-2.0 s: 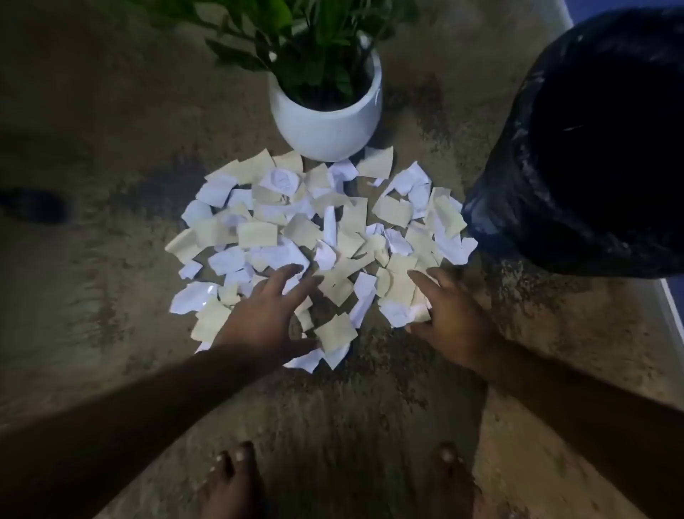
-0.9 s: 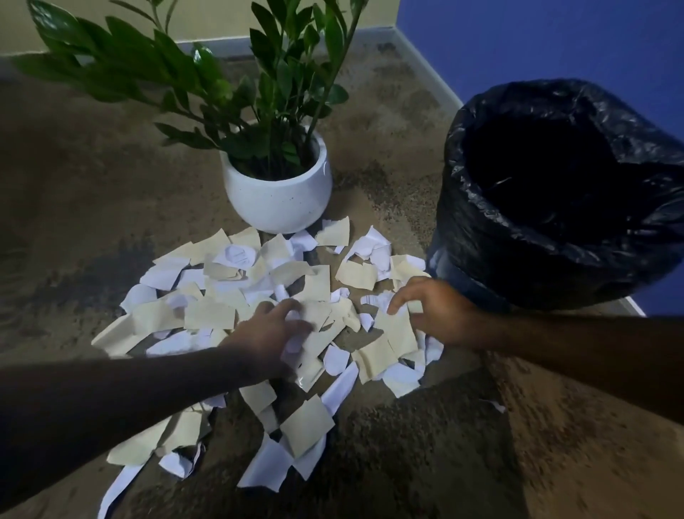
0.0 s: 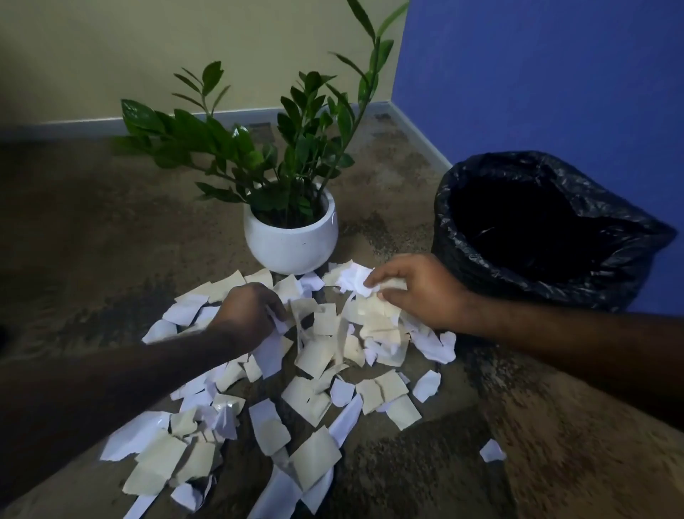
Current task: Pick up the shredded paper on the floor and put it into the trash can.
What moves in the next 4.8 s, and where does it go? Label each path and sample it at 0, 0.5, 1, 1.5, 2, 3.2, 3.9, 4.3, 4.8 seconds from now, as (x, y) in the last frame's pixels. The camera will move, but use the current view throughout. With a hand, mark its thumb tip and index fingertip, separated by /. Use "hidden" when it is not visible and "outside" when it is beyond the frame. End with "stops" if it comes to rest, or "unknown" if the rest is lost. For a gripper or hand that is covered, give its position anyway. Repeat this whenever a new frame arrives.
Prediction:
bunch of cream and white paper scraps: (371, 302) (480, 108) (526, 220) (539, 263) (539, 263) hidden hidden hidden hidden
bunch of white and cream paper scraps: (273, 334) (300, 281) (347, 272) (500, 203) (542, 248) hidden hidden hidden hidden
bunch of cream paper scraps: (387, 394) (387, 394) (387, 394) (387, 394) (387, 394) (387, 394) (379, 362) (382, 350) (386, 346)
small bunch of white and cream paper scraps: hidden hidden hidden hidden hidden (324, 408) (328, 401) (315, 394) (330, 392)
left hand: (273, 326)/(286, 324) (310, 278)/(303, 267) (349, 260)/(354, 255) (501, 193)/(508, 185) (514, 215)/(538, 198) (329, 450)/(340, 368) (331, 414)/(348, 366) (304, 381)/(317, 377) (332, 430)/(365, 371)
right hand: (380, 291)/(367, 282) (489, 111)/(496, 96) (530, 213)/(525, 198) (560, 192)/(553, 196) (574, 195)/(563, 195) (411, 418)/(358, 390) (386, 364)/(372, 365) (382, 353)/(365, 345) (389, 351)/(373, 336)

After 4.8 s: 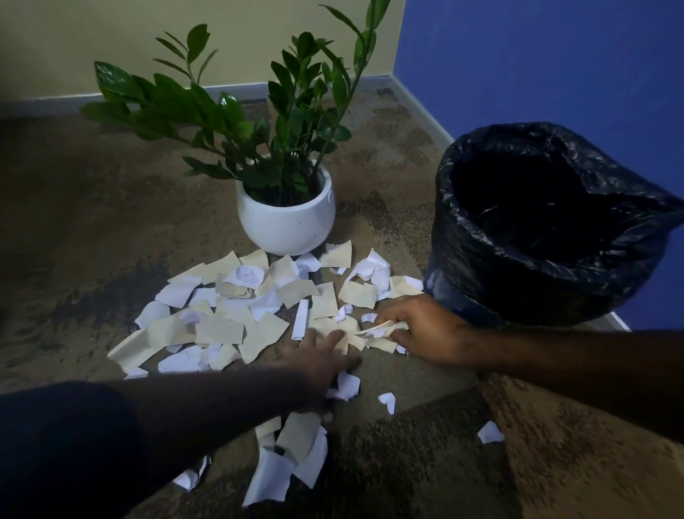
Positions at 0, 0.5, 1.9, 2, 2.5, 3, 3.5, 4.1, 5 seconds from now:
bunch of cream paper scraps: (383, 329) (373, 310) (519, 242) (519, 242) (519, 242) hidden hidden hidden hidden
small bunch of white and cream paper scraps: (326, 375) (308, 345) (507, 138) (526, 136) hidden hidden hidden hidden hidden
bunch of mostly cream paper scraps: hidden hidden (397, 316) (397, 316) (397, 316) (397, 316) (397, 316) (386, 326) (373, 315)
bunch of cream scraps with a white scrap: hidden hidden hidden hidden hidden hidden (326, 313) (334, 321) (337, 326)
left hand: (328, 412)/(362, 354) (318, 339)/(323, 331) (522, 143)/(514, 137) (537, 143)/(529, 135) (472, 181)/(478, 155) (317, 288)/(317, 269) (338, 348)/(336, 290) (339, 360)/(347, 292) (347, 343)/(354, 287)
right hand: (387, 334)/(370, 318) (380, 315)/(365, 306) (553, 186)/(547, 174) (558, 185)/(551, 174) (535, 172)/(528, 164) (384, 245)/(376, 247) (384, 337)/(402, 276) (388, 345)/(370, 320) (392, 326)/(375, 320)

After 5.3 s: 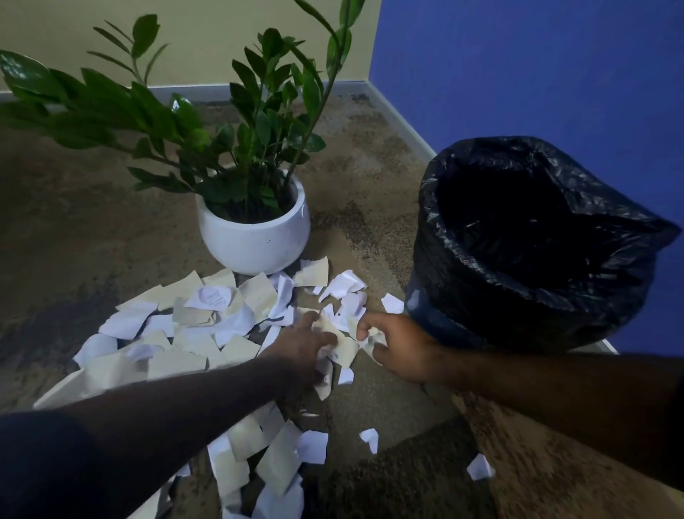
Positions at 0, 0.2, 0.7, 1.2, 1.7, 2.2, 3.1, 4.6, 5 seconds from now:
bunch of mostly cream paper scraps: (370, 339) (367, 338) (365, 299) (450, 155) (550, 232) (521, 255) hidden hidden hidden
bunch of cream scraps with a white scrap: (322, 355) (317, 353) (297, 334) (337, 200) (466, 178) (487, 254) (487, 254) hidden hidden
bunch of white paper scraps: hidden hidden hidden (352, 303) (352, 303) (352, 303) (352, 303) (315, 333) (351, 367)
bunch of cream paper pieces: hidden hidden hidden (305, 365) (305, 365) (305, 365) (305, 365) (284, 348) (273, 336)
left hand: (322, 379)/(331, 348) (324, 364)/(318, 358) (307, 338)/(303, 337) (361, 209)/(357, 204) (508, 194)/(504, 185) (553, 197)/(537, 156) (284, 371)/(281, 341) (276, 358)/(284, 358) (269, 348)/(266, 343)
right hand: (375, 345)/(364, 339) (382, 343)/(364, 334) (381, 303)/(364, 272) (460, 167)/(451, 116) (547, 182)/(563, 155) (570, 186)/(568, 165) (342, 354)/(333, 342) (289, 338)/(299, 330) (363, 373)/(344, 361)

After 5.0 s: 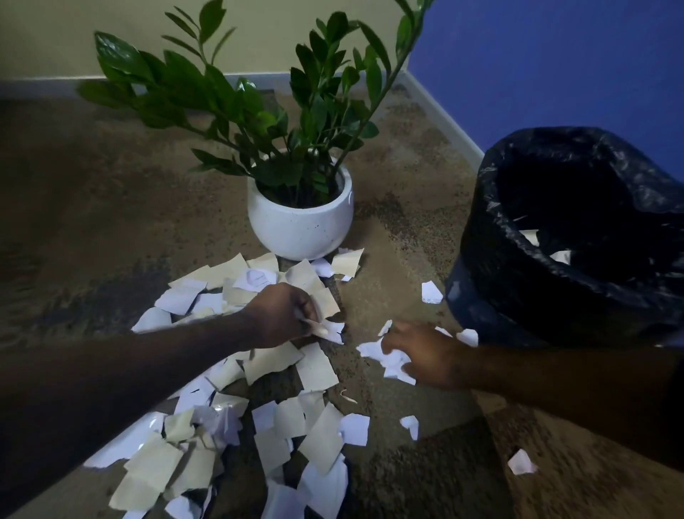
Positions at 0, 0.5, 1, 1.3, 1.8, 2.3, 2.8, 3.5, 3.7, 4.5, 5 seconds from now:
bunch of white paper scraps: (390, 355) (404, 335) (474, 189) (558, 210) hidden hidden hidden hidden hidden hidden hidden
bunch of cream paper pieces: (318, 319) (323, 291) (375, 224) (457, 196) (571, 175) (540, 243) hidden hidden hidden hidden hidden
bunch of white and cream paper pieces: hidden hidden hidden hidden hidden hidden (323, 461) (323, 461) (323, 459) (338, 424) (369, 307)
bunch of paper with a large white piece: hidden hidden hidden hidden hidden hidden (281, 490) (281, 490) (277, 497) (277, 425) (279, 352)
left hand: (314, 330)/(312, 326) (319, 309)/(322, 307) (385, 245)/(378, 239) (481, 218)/(474, 211) (600, 176)/(556, 152) (655, 99)/(638, 136) (415, 239)/(418, 242) (270, 518)/(310, 386) (281, 516)/(314, 384) (274, 420)/(288, 413) (287, 348)/(289, 339)
right hand: (404, 362)/(384, 348) (417, 323)/(403, 331) (497, 182)/(483, 155) (572, 171)/(571, 174) (590, 158)/(574, 156) (599, 176)/(591, 171) (490, 216)/(485, 217) (343, 511)/(317, 393) outside/(314, 388) (347, 418)/(331, 400) (379, 315)/(387, 308)

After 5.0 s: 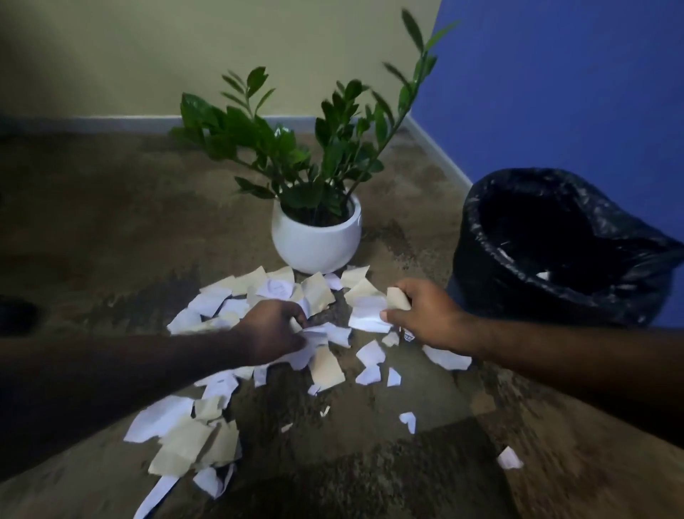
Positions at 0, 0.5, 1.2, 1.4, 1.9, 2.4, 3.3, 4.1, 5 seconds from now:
bunch of white and cream paper pieces: (374, 306) (498, 160) (554, 207) (546, 257) (546, 257) hidden hidden hidden hidden
bunch of paper with a large white piece: (299, 340) (366, 258) (545, 150) (530, 183) (502, 257) stops
bunch of white paper bits: (448, 356) (448, 356) (448, 356) (448, 356) (448, 356) (448, 356) (438, 352) (451, 345) (471, 390)
bunch of small white paper bits: (372, 362) (372, 362) (372, 362) (372, 362) (372, 362) (372, 362) (383, 362) hidden (406, 350)
left hand: (305, 340)/(306, 332) (375, 251)/(363, 254) (576, 136)/(569, 139) (559, 167)/(546, 176) (562, 147)/(544, 193) (420, 228)/(412, 218) (407, 389)/(395, 328) (421, 370)/(409, 341) (420, 361)/(418, 333)
right hand: (383, 313)/(389, 306) (491, 171)/(502, 166) (568, 158)/(532, 189) (617, 131)/(519, 179) (609, 164)/(558, 208) (520, 164)/(515, 179) (443, 362)/(428, 329) (414, 334)/(409, 309) (461, 406)/(442, 391)

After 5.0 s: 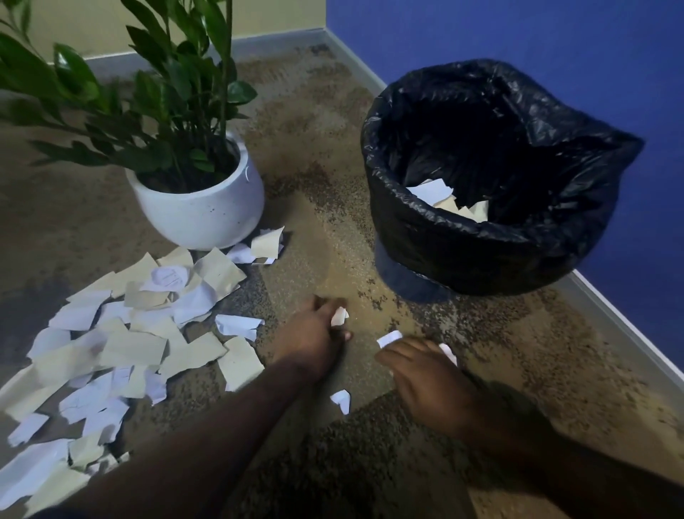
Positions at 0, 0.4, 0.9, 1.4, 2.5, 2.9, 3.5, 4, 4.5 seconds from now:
bunch of white paper bits: (411, 349) (409, 355) (429, 373) (470, 405) (446, 434) (403, 399) (438, 262) (595, 146) (595, 146)
bunch of small white paper bits: (336, 319) (317, 334) (324, 359) (331, 384) (308, 358) (300, 361) (340, 179) (479, 106) hidden
left hand: (350, 330)/(347, 298) (328, 330)/(325, 335) (352, 374)/(344, 366) (345, 386)/(342, 393) (311, 355)/(311, 344) (293, 353)/(300, 357) (342, 168)/(340, 182) (497, 28)/(468, 89) (454, 52)/(457, 57)
right hand: (396, 374)/(376, 359) (394, 365)/(396, 322) (433, 341)/(412, 334) (441, 357)/(444, 360) (409, 388)/(423, 392) (364, 350)/(383, 350) (379, 172)/(401, 196) (508, 32)/(503, 73) (448, 87)/(444, 105)

